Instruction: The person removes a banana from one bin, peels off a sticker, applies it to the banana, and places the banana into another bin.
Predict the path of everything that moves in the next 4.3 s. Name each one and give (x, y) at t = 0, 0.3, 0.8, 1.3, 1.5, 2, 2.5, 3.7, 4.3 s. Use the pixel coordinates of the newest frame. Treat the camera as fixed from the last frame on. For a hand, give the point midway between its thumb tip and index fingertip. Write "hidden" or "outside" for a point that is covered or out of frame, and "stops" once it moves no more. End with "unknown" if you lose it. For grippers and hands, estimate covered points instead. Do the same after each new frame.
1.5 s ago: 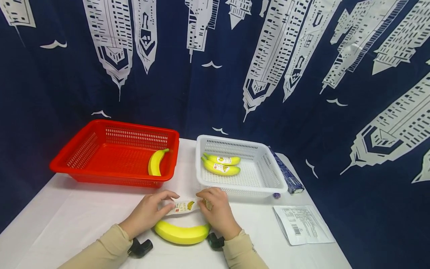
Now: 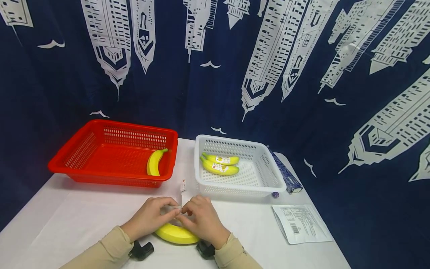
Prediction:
printed banana sticker: (183, 188) (185, 200) (175, 189) (177, 192) (178, 194) (184, 199) (186, 199) (181, 201) hidden
right hand: (184, 216) (184, 216) (184, 216) (187, 213) (188, 213) (190, 213) (189, 215) (193, 215) (192, 220)

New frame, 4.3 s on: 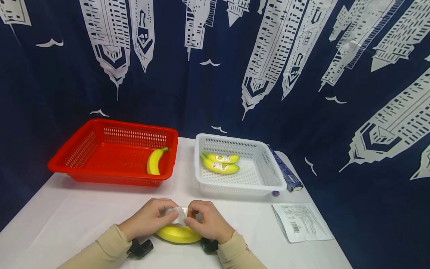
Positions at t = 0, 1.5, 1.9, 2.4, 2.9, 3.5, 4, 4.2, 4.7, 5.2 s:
printed banana sticker: (187, 214) (193, 206) (193, 206) (193, 209) (194, 204) (197, 202) (196, 202) (196, 203) (198, 202) (202, 201)
white sticker backing strip: (177, 215) (179, 212) (176, 212) (180, 214) (178, 213) (177, 210) (176, 209) (174, 209) (173, 206) (172, 206)
left hand: (184, 213) (186, 208) (183, 208) (184, 208) (183, 210) (180, 206) (177, 206) (177, 205) (174, 203) (174, 202)
right hand: (192, 219) (198, 203) (198, 203) (199, 206) (198, 211) (199, 207) (199, 206) (202, 205) (205, 203) (211, 201)

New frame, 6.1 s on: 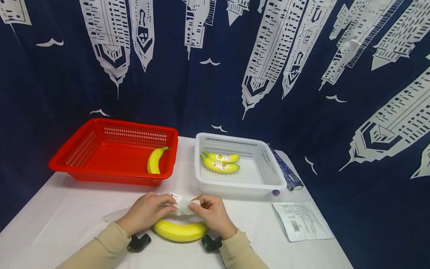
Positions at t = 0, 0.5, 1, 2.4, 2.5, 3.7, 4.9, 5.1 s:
yellow banana: (181, 232) (181, 232) (181, 232) (181, 232) (181, 232) (181, 232) (183, 222) (183, 222)
printed banana sticker: (191, 205) (205, 197) (199, 198) (181, 213) (180, 212) (182, 216) (188, 205) (186, 207)
printed banana sticker: (176, 200) (168, 192) (172, 194) stops
left hand: (181, 211) (172, 200) (172, 194) (184, 213) (183, 212) (184, 214) (187, 211) (187, 208)
right hand: (196, 210) (208, 196) (204, 201) (187, 213) (187, 210) (188, 211) (200, 202) (197, 204)

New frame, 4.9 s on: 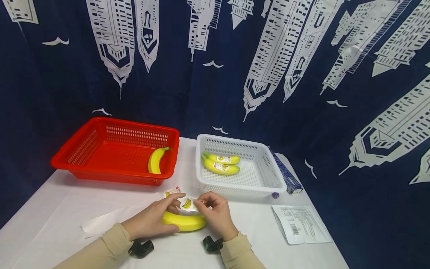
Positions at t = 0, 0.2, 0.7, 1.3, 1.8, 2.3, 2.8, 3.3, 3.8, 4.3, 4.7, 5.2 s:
printed banana sticker: (188, 205) (186, 208) (182, 215) (181, 217) (181, 218) (182, 220) (181, 221) (181, 220) (180, 219) (181, 219) stops
left hand: (187, 212) (188, 209) (183, 213) (182, 215) (181, 216) (181, 221) stops
right hand: (200, 203) (197, 205) (192, 213) (193, 215) (193, 217) (192, 221) (191, 222) (191, 222) (190, 223) (190, 223) (189, 222) (190, 219)

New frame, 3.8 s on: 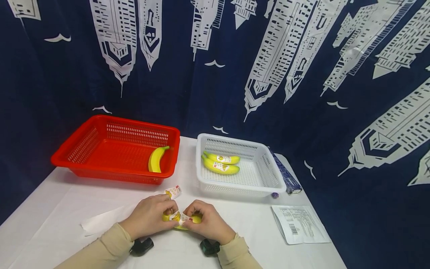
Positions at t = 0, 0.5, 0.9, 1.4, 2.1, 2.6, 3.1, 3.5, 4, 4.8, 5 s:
left hand: (180, 220) (182, 220) (182, 222) (182, 222) (184, 216) (188, 224) (186, 217) (184, 214) (183, 214) (184, 217) (183, 214)
right hand: (190, 222) (190, 222) (189, 221) (190, 218) (191, 214) (192, 211) (191, 216) (190, 221) (193, 220) (196, 219) (197, 219)

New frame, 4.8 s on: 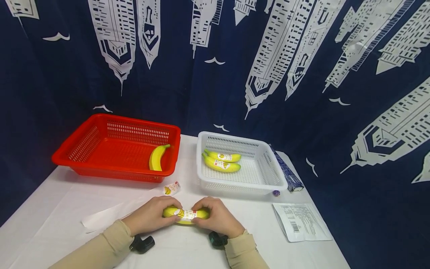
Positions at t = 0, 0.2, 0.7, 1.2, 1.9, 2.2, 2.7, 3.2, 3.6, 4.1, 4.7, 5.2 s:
yellow banana: (186, 217) (186, 217) (186, 216) (192, 216) (202, 220) (206, 221) (219, 210) (229, 171) (219, 167) (220, 173) stops
printed banana sticker: (186, 214) (187, 215) (187, 215) (192, 215) (204, 219) (210, 220) (223, 210) (230, 171) (220, 166) (220, 171) stops
left hand: (185, 215) (184, 212) (185, 211) (184, 204) (201, 176) (207, 177) stops
right hand: (197, 217) (198, 217) (199, 217) (205, 218) (215, 221) (219, 223) (233, 213) (241, 175) (231, 170) (232, 172) stops

